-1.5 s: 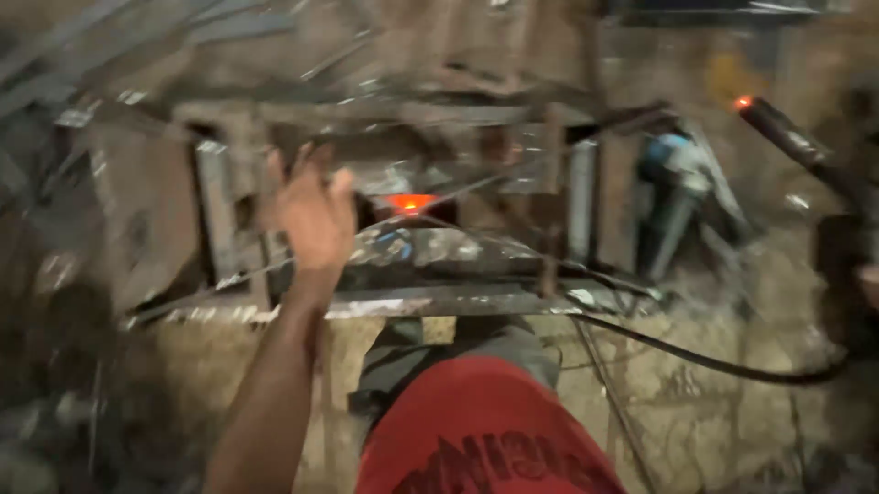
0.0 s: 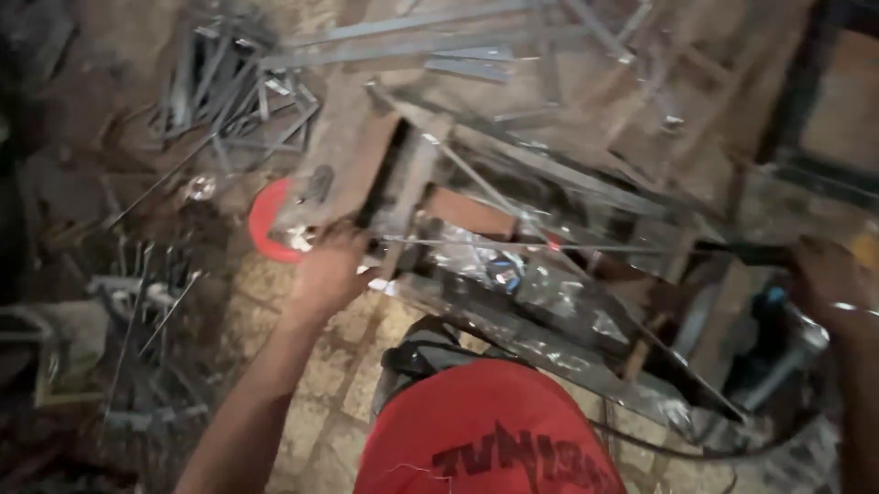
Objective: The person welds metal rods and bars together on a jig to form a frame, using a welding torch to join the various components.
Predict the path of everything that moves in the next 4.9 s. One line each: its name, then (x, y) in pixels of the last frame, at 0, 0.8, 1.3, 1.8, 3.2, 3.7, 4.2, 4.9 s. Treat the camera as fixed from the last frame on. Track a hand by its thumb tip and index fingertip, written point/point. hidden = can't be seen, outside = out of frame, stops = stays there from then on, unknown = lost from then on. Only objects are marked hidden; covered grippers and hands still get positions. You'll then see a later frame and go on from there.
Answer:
X-shaped welded metal rod frame: (554, 244) (578, 246) (681, 194) (605, 158) (547, 216) (554, 220) (518, 244) (518, 244)
black welding torch with cable: hidden hidden hidden (784, 390) (784, 390) (784, 390) (784, 390) outside
left hand: (374, 267)/(364, 230) (373, 246)/(366, 236) (327, 157)/(313, 148) (305, 32)/(315, 44) outside outside (420, 204)/(427, 168) (518, 395)/(522, 360)
right hand: (785, 274)/(795, 254) (817, 249)/(811, 237) unknown

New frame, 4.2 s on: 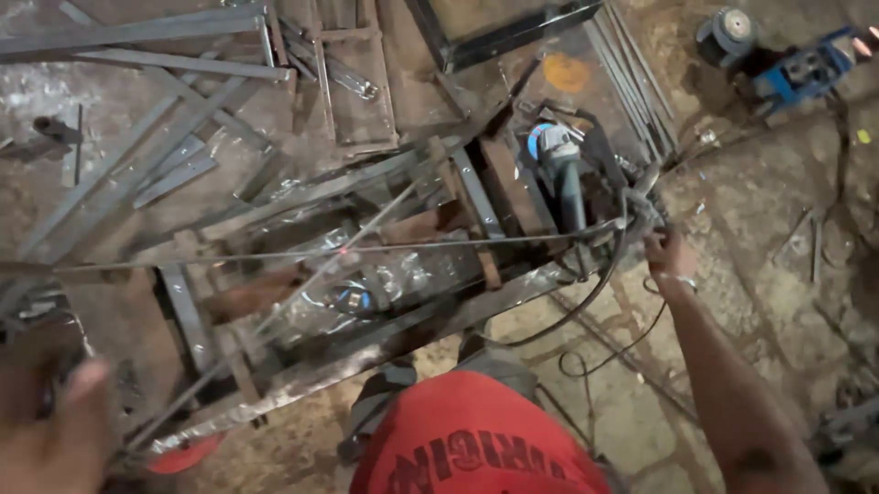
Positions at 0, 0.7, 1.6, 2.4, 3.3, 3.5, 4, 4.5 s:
black welding torch with cable: (606, 155) (671, 100) (380, 285) (393, 278) (393, 282) (392, 281) (388, 285) (326, 269)
left hand: (144, 362)/(123, 336) (428, 360)/(410, 336) (417, 309)/(444, 289) (410, 308)/(437, 289) (415, 304)/(447, 290) (411, 303)/(442, 284) (413, 305)/(443, 286) (366, 296)/(386, 271)
right hand: (646, 232)/(656, 229) (679, 140)/(684, 122) (448, 310)/(458, 315) (447, 306)/(453, 300) (443, 306)/(452, 301) (446, 306)/(453, 301) (443, 307)/(451, 308) (405, 273)/(411, 276)

